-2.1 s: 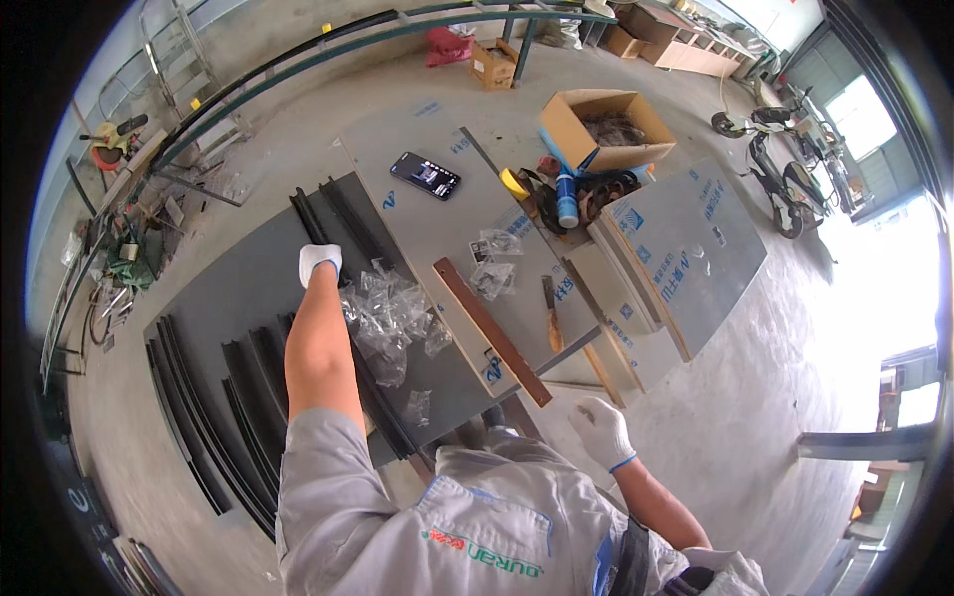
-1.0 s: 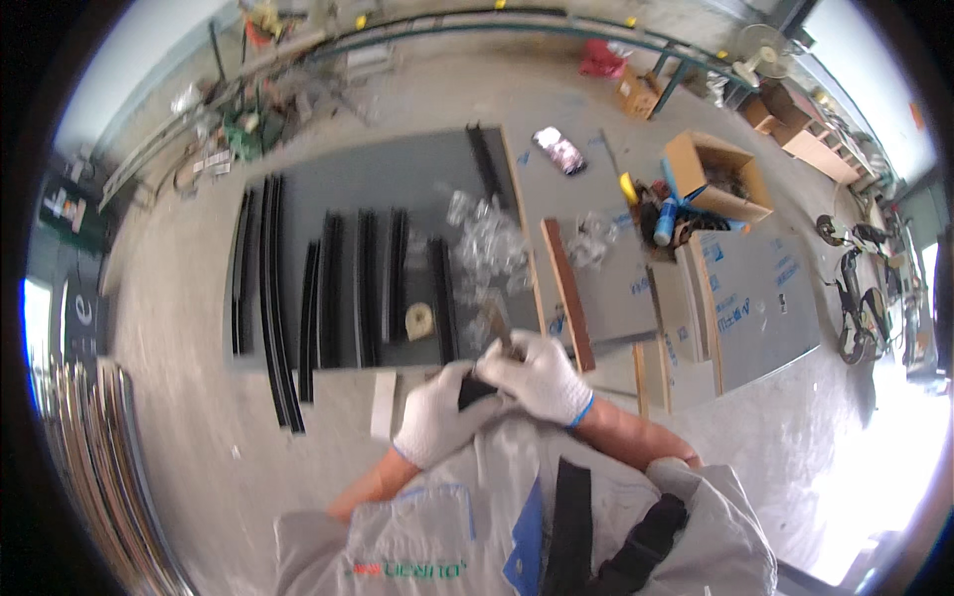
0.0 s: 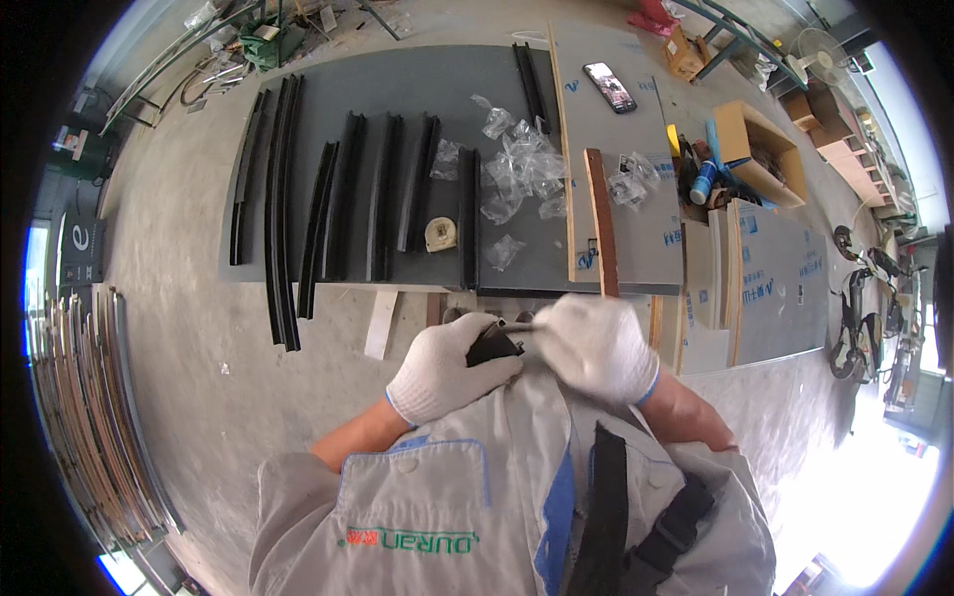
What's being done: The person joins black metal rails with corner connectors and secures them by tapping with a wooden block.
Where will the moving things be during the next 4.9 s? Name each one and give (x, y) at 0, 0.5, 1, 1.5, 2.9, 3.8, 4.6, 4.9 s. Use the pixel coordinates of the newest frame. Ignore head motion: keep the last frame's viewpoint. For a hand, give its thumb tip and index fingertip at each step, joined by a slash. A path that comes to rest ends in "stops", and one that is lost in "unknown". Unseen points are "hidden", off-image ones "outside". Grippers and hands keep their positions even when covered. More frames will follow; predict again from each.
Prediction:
flat metal file with wooden handle: (543, 326) (553, 303) (546, 336) (559, 325) (599, 278) (574, 293) (597, 297) (588, 313)
left hand: (512, 366)/(495, 325) (512, 394)/(509, 355) (506, 349)/(485, 339) (498, 355)/(481, 342) (507, 362)/(506, 324) (514, 392)/(521, 341) (516, 371)/(506, 331) (517, 370)/(499, 331)
right hand: (544, 340)/(547, 330) (550, 311)/(552, 312) (546, 350)/(563, 344) (556, 338)/(570, 333) (595, 281)/(615, 294) (572, 297)/(578, 300) (593, 317)/(615, 321) (586, 326)/(606, 334)

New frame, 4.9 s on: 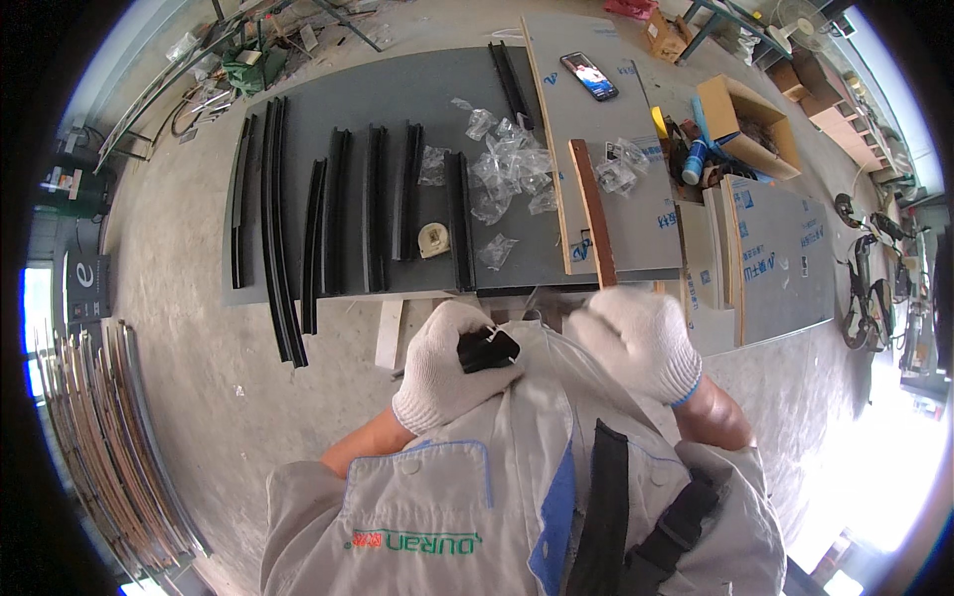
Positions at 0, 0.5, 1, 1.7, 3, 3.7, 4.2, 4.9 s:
short black metal rail: (481, 352) (493, 355) (490, 356) (409, 324) (502, 347) (504, 348) (504, 349) (503, 356)
flat metal file with wooden handle: (578, 305) (570, 341) (580, 307) (560, 318) (554, 342) (560, 308) (579, 331) (590, 302)
left hand: (512, 368)/(490, 331) (513, 364)/(502, 338) (512, 366)/(505, 341) (261, 321)/(340, 303) (510, 363)/(510, 330) (516, 365)/(509, 330) (522, 374)/(511, 330) (522, 373)/(497, 342)
right hand: (575, 319)/(598, 325) (578, 356)/(594, 353) (577, 334)/(594, 334) (530, 330)/(537, 293) (559, 348)/(563, 331) (561, 312)/(566, 303) (575, 337)/(582, 326) (583, 321)/(593, 314)

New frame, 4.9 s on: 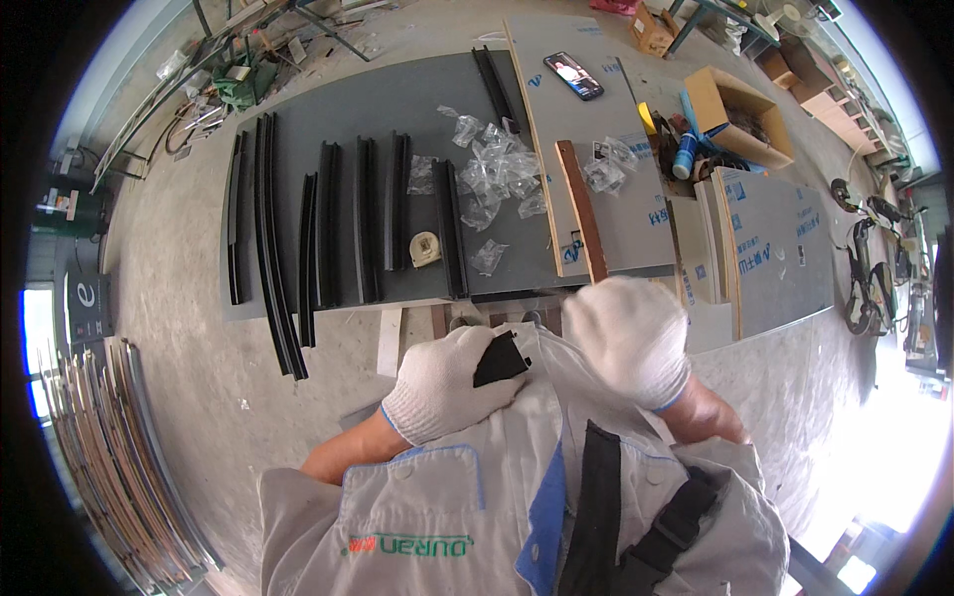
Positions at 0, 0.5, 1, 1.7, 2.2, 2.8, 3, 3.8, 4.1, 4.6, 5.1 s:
short black metal rail: (495, 362) (493, 365) (484, 327) (452, 385) (455, 399) (460, 399) (465, 393) (445, 371) (439, 368) (479, 339) (503, 329)
flat metal file with wooden handle: (578, 305) (561, 299) (573, 307) (539, 314) (548, 302) (541, 338) (579, 264) (641, 251) stops
left hand: (514, 378)/(488, 348) (509, 399)/(513, 338) (492, 352)/(487, 317) (471, 356)/(483, 337) (487, 373)/(509, 370) (488, 368)/(513, 383) (501, 366)/(511, 372) (461, 359)/(466, 338) (459, 353)/(463, 320) (498, 337)/(488, 320) (520, 341)/(508, 318)
right hand: (572, 324)/(582, 318) (554, 316)/(554, 312) (574, 315)/(573, 306) (540, 324)/(543, 315) (548, 305)/(556, 300) (544, 332)/(554, 326) (576, 264)/(582, 264) (583, 247)/(577, 229) (577, 240)/(575, 232) (546, 263)/(536, 269) (522, 304)/(513, 296)

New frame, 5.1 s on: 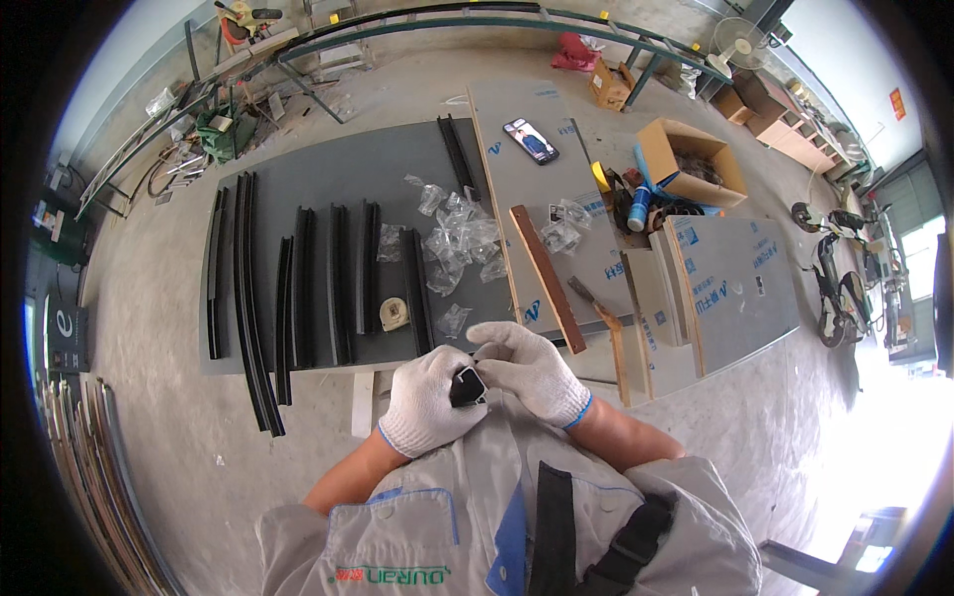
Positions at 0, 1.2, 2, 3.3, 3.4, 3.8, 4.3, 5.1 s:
short black metal rail: (465, 387) (439, 384) (460, 396) (455, 383) (455, 382) (464, 363) (447, 340) (367, 343)
reddish-brown wooden block: (547, 277) (547, 277) (547, 277) (547, 277) (547, 277) (547, 277) (545, 273) (438, 307)
small metal corner connector: (480, 359) (462, 376) (485, 377) (460, 372) (461, 371) (472, 354) (457, 333) hidden
left hand: (482, 397)/(469, 377) (465, 390)/(452, 370) (484, 404)/(465, 373) (481, 401)/(459, 365) (481, 398)/(458, 363) (488, 379)/(469, 355) (472, 351)/(449, 343) (412, 319)/(392, 303)
right hand: (482, 363)/(473, 356) (475, 385)/(463, 376) (503, 382)/(501, 371) (489, 409)/(470, 379) (493, 409)/(471, 373) (494, 401)/(482, 353) (539, 290)/(551, 267) (533, 382)/(516, 328)

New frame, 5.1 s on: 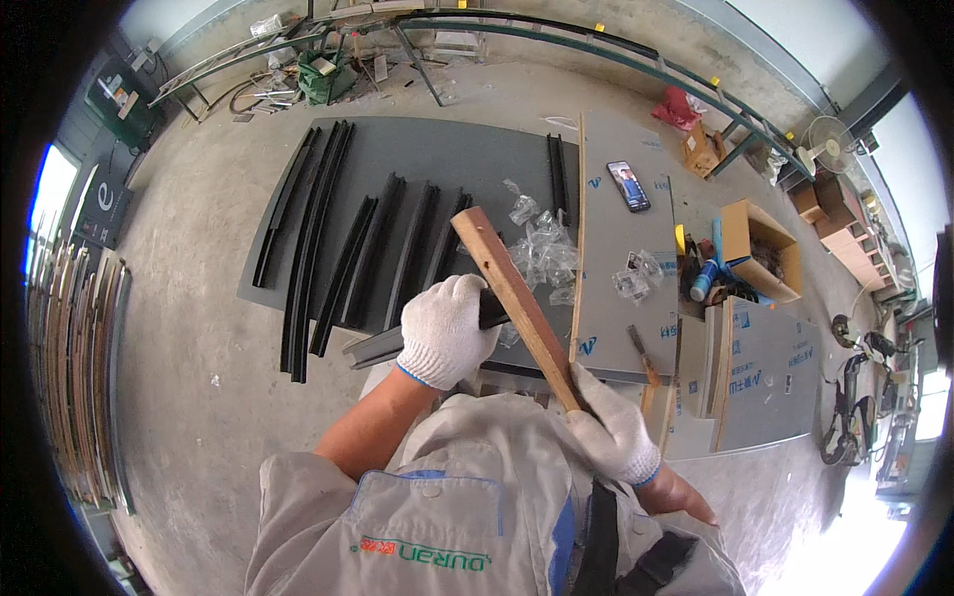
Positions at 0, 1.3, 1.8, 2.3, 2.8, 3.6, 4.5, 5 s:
short black metal rail: (440, 326) (497, 301) (495, 325) (500, 389) (487, 381) (498, 371) (510, 383) (515, 381)
reddish-brown wooden block: (525, 316) (608, 331) (619, 329) stops
left hand: (490, 318)/(478, 297) (525, 303)/(515, 297) (467, 283)/(458, 251) (513, 407)/(518, 357) (496, 404)/(489, 382) (522, 384)/(515, 364) (528, 400)/(513, 356) (532, 399)/(519, 361)
right hand: (586, 410)/(588, 357) (607, 370)/(622, 345) (575, 379)/(557, 380) (517, 403)/(517, 384) (573, 345)/(569, 337) (543, 393)/(535, 382) (545, 392)/(555, 378) (551, 406)/(549, 382)

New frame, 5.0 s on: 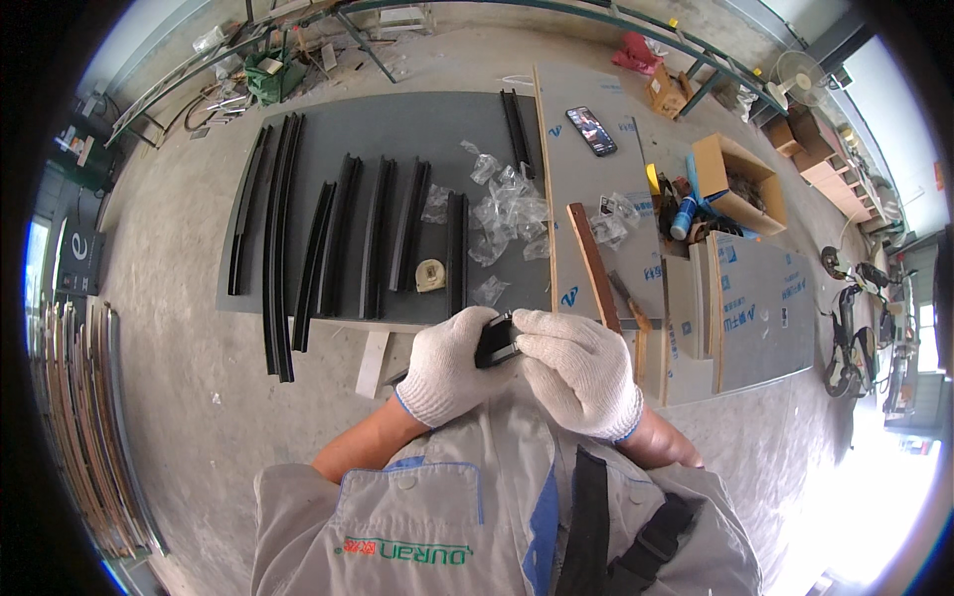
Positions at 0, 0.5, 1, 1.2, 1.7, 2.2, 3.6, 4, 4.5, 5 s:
short black metal rail: (493, 343) (503, 331) (512, 324) (510, 301) (454, 288) (432, 298) (395, 305) (362, 300) (398, 293) (396, 263)
reddish-brown wooden block: (598, 274) (598, 274) (598, 274) (598, 274) (561, 279) (619, 314) (592, 324) (602, 336) (591, 288) (594, 242)
small metal corner connector: (511, 331) (520, 315) (527, 308) (524, 289) (466, 279) (498, 268) hidden hidden hidden hidden
medium black metal rail: (377, 237) (377, 237) (377, 237) (377, 237) (377, 237) (377, 237) (381, 229) (351, 224) stops
short black metal rail: (410, 225) (410, 225) (410, 225) (410, 225) (410, 225) (410, 225) (405, 208) (379, 208) stops
left hand: (514, 359)/(495, 321) (528, 352)/(505, 318) (532, 348)/(513, 320) (529, 325)/(507, 303) (467, 297)/(443, 283) (480, 290)/(460, 272) (406, 258)/(385, 246) (377, 255)/(357, 240) (413, 251)/(396, 247) (408, 279)/(393, 261)
right hand: (531, 364)/(524, 338) (541, 357)/(533, 322) (542, 349)/(539, 311) (544, 314)/(552, 274) (580, 319)/(581, 303) (587, 353)/(590, 300) (595, 351)/(593, 331) (600, 364)/(599, 342) (585, 329)/(608, 301) (586, 279)/(599, 259)

